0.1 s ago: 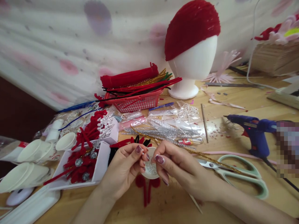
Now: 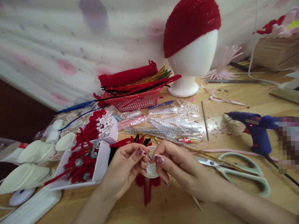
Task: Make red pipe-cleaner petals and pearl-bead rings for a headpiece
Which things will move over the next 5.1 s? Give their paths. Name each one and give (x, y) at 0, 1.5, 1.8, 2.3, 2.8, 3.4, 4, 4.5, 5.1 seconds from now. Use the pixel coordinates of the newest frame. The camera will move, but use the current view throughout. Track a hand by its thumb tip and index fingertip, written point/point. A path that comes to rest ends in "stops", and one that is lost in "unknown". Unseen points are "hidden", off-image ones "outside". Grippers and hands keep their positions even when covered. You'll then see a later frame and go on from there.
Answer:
thin wire strung with pearl beads: (154, 157) (152, 161) (154, 157) (155, 156) (164, 148) (158, 159) (158, 159) (158, 157) (159, 160)
left hand: (148, 150)/(147, 152) (151, 160)/(149, 162) (150, 157)/(152, 158) (150, 154)/(158, 156) (149, 149)/(146, 144) (154, 156)/(153, 156) (156, 157)/(156, 155) (148, 157)/(161, 153) (149, 155)/(159, 151)
right hand: (156, 155)/(157, 167) (154, 160)/(158, 173) (155, 157)/(156, 167) (157, 157)/(156, 163) (165, 149)/(160, 153) (161, 162)/(166, 172) (162, 159)/(169, 173) (162, 160)/(163, 169) (160, 167)/(158, 165)

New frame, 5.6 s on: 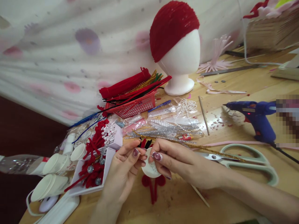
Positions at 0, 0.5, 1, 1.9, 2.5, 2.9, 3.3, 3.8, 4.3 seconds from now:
thin wire strung with pearl beads: (151, 155) (150, 154) (153, 166) (154, 167) (153, 161) (151, 157) (150, 161) (151, 163) (153, 170)
left hand: (141, 150)/(138, 143) (144, 150)/(141, 140) (146, 170)/(131, 141) (149, 167)/(136, 140) (143, 158)/(139, 137) (141, 153)/(148, 152) (140, 157)/(137, 147) (144, 164)/(132, 143) (147, 163)/(147, 149)
right hand: (153, 153)/(156, 165) (152, 154)/(159, 166) (155, 164)/(160, 178) (155, 165)/(163, 177) (155, 169)/(152, 172) (152, 158)/(153, 164) (149, 161)/(155, 167) (151, 163)/(158, 169) (152, 175)/(162, 176)

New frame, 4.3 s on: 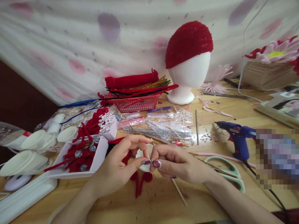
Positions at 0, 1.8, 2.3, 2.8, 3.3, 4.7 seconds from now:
thin wire strung with pearl beads: (151, 162) (169, 132) (162, 133) (152, 151) (150, 154) (150, 153)
left hand: (145, 156)/(149, 143) (148, 156)/(147, 165) (145, 155)/(149, 161) (144, 150)/(147, 152) (151, 153)/(148, 150) (149, 156)/(148, 152)
right hand: (152, 165)/(158, 169) (171, 124)/(163, 133) (161, 133)/(161, 146) (152, 149)/(157, 164) (153, 155)/(155, 172) (153, 157)/(158, 172)

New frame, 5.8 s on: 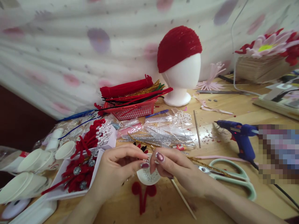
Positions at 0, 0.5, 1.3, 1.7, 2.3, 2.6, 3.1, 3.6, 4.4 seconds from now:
thin wire strung with pearl beads: (156, 157) (150, 166) (150, 162) (149, 162) (149, 164) (149, 165) (149, 165) stops
left hand: (149, 161)/(150, 159) (146, 164)/(142, 159) (150, 160)/(140, 157) (145, 161)/(142, 160) (142, 163)/(139, 162) (144, 166)/(144, 166) (143, 165)/(145, 165) (142, 160)/(142, 164) (141, 161)/(143, 165)
right hand: (155, 155)/(155, 175) (153, 172)/(157, 182) (152, 165)/(160, 178) (152, 164)/(156, 177) (154, 170)/(154, 178) (153, 170)/(151, 178) (154, 169)/(154, 179) stops

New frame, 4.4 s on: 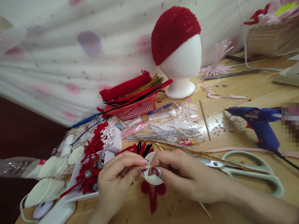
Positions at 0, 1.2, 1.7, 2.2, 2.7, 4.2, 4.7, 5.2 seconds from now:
thin wire strung with pearl beads: (149, 167) (151, 166) (152, 160) (151, 168) (150, 167) (157, 165) (156, 164) (151, 162)
left hand: (143, 162)/(146, 166) (143, 163)/(151, 166) (143, 158)/(145, 155) (141, 163)/(143, 163) (141, 162)/(147, 164) (148, 166)/(155, 159) (144, 158)/(153, 162) (141, 163)/(147, 156)
right hand: (155, 171)/(157, 182) (157, 170)/(154, 179) (154, 159)/(156, 173) (156, 173)/(154, 185) (157, 172)/(158, 184) (159, 178)/(159, 184) (157, 178)/(151, 170) (149, 170)/(150, 168)

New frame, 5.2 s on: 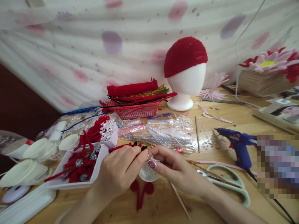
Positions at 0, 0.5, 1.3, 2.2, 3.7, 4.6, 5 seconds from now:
thin wire strung with pearl beads: (150, 159) (148, 161) (155, 157) (161, 146) (160, 145) (156, 157) (166, 162)
left hand: (142, 158)/(147, 153) (144, 153)/(137, 169) (139, 149)/(143, 155) (142, 163)/(141, 163) unknown
right hand: (150, 164)/(149, 164) (149, 164)/(150, 168) (157, 157)/(156, 164) (163, 145)/(163, 150) (164, 144)/(162, 150) (158, 158)/(156, 164) (159, 163)/(155, 170)

